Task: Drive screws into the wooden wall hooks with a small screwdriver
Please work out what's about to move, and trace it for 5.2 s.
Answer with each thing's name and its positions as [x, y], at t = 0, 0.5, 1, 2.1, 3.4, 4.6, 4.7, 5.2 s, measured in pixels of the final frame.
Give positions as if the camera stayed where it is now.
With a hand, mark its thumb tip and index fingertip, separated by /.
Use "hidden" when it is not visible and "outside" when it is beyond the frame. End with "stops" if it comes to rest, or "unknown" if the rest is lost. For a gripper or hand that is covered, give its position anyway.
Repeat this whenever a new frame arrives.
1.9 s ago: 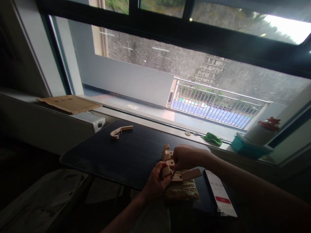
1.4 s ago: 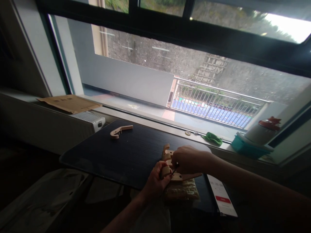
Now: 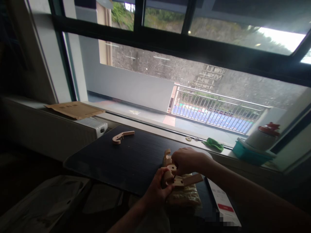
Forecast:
small black screwdriver: [175, 172] [176, 153] [179, 141] stops
left hand: [174, 185]/[171, 171] [174, 166]/[172, 158] [175, 156]/[176, 150] [175, 155]/[174, 153] [176, 154]/[174, 153] [176, 155]/[175, 153] [176, 155]/[174, 153] [173, 157]/[175, 151]
right hand: [176, 174]/[178, 168] [176, 152]/[173, 146] [179, 141]/[176, 135] [177, 139]/[175, 135] [179, 139]/[177, 134] [180, 137]/[178, 134] stops

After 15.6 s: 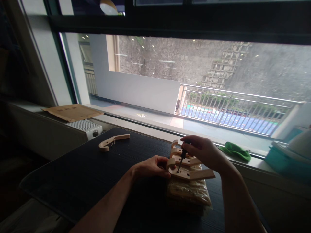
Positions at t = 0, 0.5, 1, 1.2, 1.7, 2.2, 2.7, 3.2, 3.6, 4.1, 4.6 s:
left hand: [171, 178]/[177, 169] [171, 179]/[177, 170] [171, 178]/[177, 170] [171, 179]/[177, 170] [170, 179]/[176, 167] [170, 171]/[174, 166] [167, 165]/[171, 164] [168, 165]/[171, 166] stops

